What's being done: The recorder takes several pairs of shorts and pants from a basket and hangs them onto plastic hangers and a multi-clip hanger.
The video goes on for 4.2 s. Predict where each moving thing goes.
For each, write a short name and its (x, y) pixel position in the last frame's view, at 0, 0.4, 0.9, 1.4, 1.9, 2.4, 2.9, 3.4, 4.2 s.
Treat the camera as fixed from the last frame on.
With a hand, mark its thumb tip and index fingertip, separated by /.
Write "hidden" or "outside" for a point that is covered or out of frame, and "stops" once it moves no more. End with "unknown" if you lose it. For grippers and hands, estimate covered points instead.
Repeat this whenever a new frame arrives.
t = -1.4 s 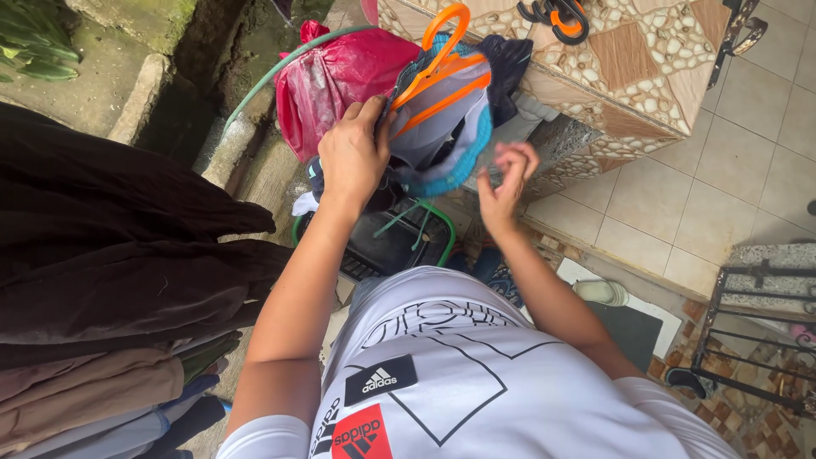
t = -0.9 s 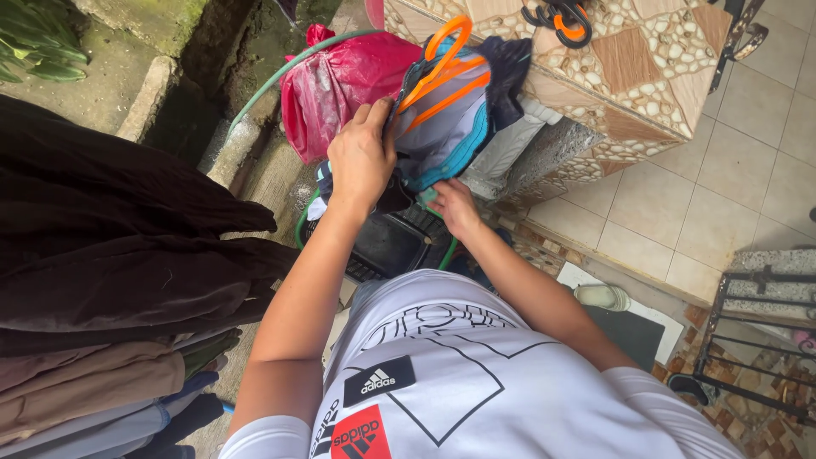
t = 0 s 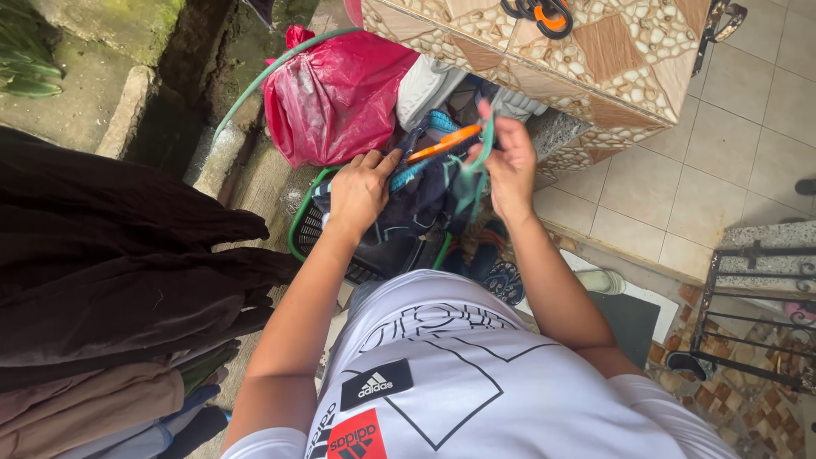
orange plastic hanger: (446, 143) (461, 154) (502, 151) (519, 153) (642, 62) outside outside outside outside
navy shorts with teal trim: (414, 194) (423, 195) (460, 187) (484, 199) (554, 152) (590, 80) (512, 94) outside outside
left hand: (383, 178)/(398, 149) (407, 178)/(420, 153) (454, 153)/(462, 137) (471, 158)/(472, 115) (535, 115)/(532, 42) (529, 89)/(527, 23) outside outside outside
right hand: (479, 141)/(490, 121) (475, 150)/(494, 115) (508, 166)/(527, 139) (522, 166)/(532, 159) (636, 72)/(656, 62) outside outside outside outside

